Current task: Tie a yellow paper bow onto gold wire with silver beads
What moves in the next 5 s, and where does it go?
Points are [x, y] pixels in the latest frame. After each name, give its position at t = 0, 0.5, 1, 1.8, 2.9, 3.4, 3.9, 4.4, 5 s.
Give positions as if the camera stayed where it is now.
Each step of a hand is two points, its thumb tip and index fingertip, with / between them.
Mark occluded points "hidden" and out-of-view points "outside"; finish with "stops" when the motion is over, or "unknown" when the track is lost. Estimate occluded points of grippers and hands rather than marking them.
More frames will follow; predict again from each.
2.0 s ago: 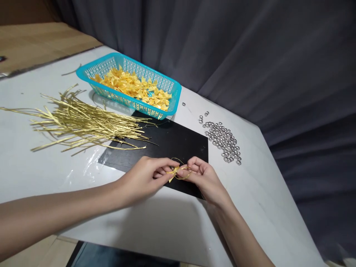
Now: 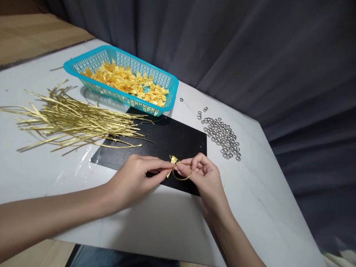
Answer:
yellow bow with gold loop and silver bead: [172, 164] [173, 163] [173, 163] [174, 162] [175, 180] [174, 176] [174, 169] [171, 168] [171, 171]
left hand: [167, 170]/[178, 168] [167, 170]/[177, 167] [167, 169]/[178, 167] [166, 171]/[178, 170] [179, 174]/[178, 184] [178, 174]/[176, 183] [173, 174]/[172, 184] [173, 174]/[170, 166] [173, 173]/[173, 172]
right hand: [179, 165]/[194, 170] [179, 165]/[194, 170] [180, 164]/[194, 170] [180, 164]/[193, 171] [179, 174]/[199, 181] [179, 173]/[197, 179] [177, 173]/[194, 177] [176, 170]/[194, 171] [176, 169]/[193, 173]

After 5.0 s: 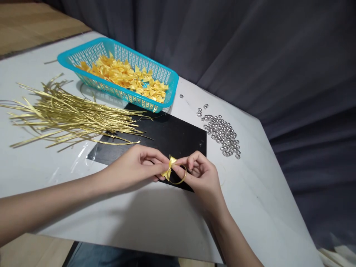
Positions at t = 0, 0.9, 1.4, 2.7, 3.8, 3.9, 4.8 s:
yellow bow with gold loop and silver bead: [169, 168] [168, 168] [165, 177] [158, 143] [160, 152] [160, 151] [158, 137]
needle with yellow thread: hidden hidden hidden [204, 190] [168, 151] [167, 152] [151, 163]
left hand: [171, 170]/[171, 169] [171, 175]/[168, 173] [163, 182]/[163, 180] [157, 146]/[157, 146] [151, 153]/[158, 157] [152, 153]/[158, 155] [158, 140]/[158, 140]
right hand: [175, 166]/[192, 170] [173, 168]/[186, 169] [174, 179]/[160, 159] [204, 193]/[201, 190] [175, 153]/[174, 160] [180, 163]/[181, 170] [154, 166]/[152, 169]

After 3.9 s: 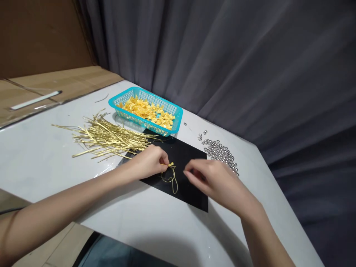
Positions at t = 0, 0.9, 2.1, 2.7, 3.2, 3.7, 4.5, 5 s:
yellow bow with gold loop and silver bead: [170, 166] [170, 155] [169, 146] [169, 146] [169, 145] [174, 150] [177, 154] [178, 154]
needle with yellow thread: [176, 166] [164, 174] [161, 176] [215, 186] [220, 183] [191, 195] stops
left hand: [164, 167]/[168, 170] [170, 157]/[170, 157] [170, 150]/[167, 148] [169, 149]/[167, 148] [169, 148]/[168, 147] [175, 153]/[173, 152] [177, 156]/[176, 155] [177, 156]/[177, 156]
right hand: [185, 175]/[186, 181] [166, 178]/[163, 181] [164, 171]/[163, 175] [219, 187]/[215, 189] [223, 186]/[220, 187] [183, 170]/[182, 158] [177, 164]/[174, 163] [188, 156]/[185, 157]

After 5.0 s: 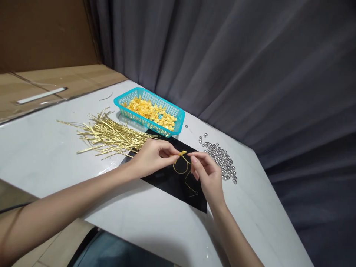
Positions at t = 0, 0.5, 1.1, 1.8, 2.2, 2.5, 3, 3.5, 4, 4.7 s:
yellow bow with gold loop and silver bead: [181, 154] [183, 153] [181, 153] [180, 154] [179, 154] [180, 155] [180, 151] [183, 151] [193, 177] [193, 177]
needle with yellow thread: [193, 195] [193, 195] [193, 195] [193, 195] [193, 195] [194, 194] [196, 192] [220, 194] [209, 178] [208, 180]
left hand: [180, 157]/[180, 157] [178, 156]/[180, 158] [176, 156]/[177, 159] [175, 156]/[177, 159] [177, 156]/[178, 158] [180, 158]/[179, 156] [181, 154]/[178, 150] [185, 153]/[179, 154] [196, 178]/[179, 169] [194, 180]/[190, 173]
right hand: [191, 157]/[188, 158] [186, 161]/[184, 160] [184, 158]/[182, 162] [184, 157]/[182, 161] [188, 159]/[189, 156] [185, 168]/[185, 162] [202, 187]/[200, 189] [222, 193]/[220, 193] [213, 180]/[221, 182] [211, 184]/[224, 192]

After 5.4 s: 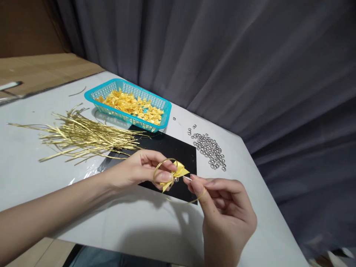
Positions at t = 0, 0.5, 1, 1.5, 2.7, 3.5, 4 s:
needle with yellow thread: [187, 178] [188, 178] [186, 178] [185, 178] [184, 177] [183, 174] [180, 175]
right hand: [193, 180]/[206, 188] [192, 182]/[207, 191] [193, 182]/[207, 192] [191, 183]/[205, 191] [190, 181]/[203, 190] [189, 173]/[200, 181] [185, 173]/[196, 184]

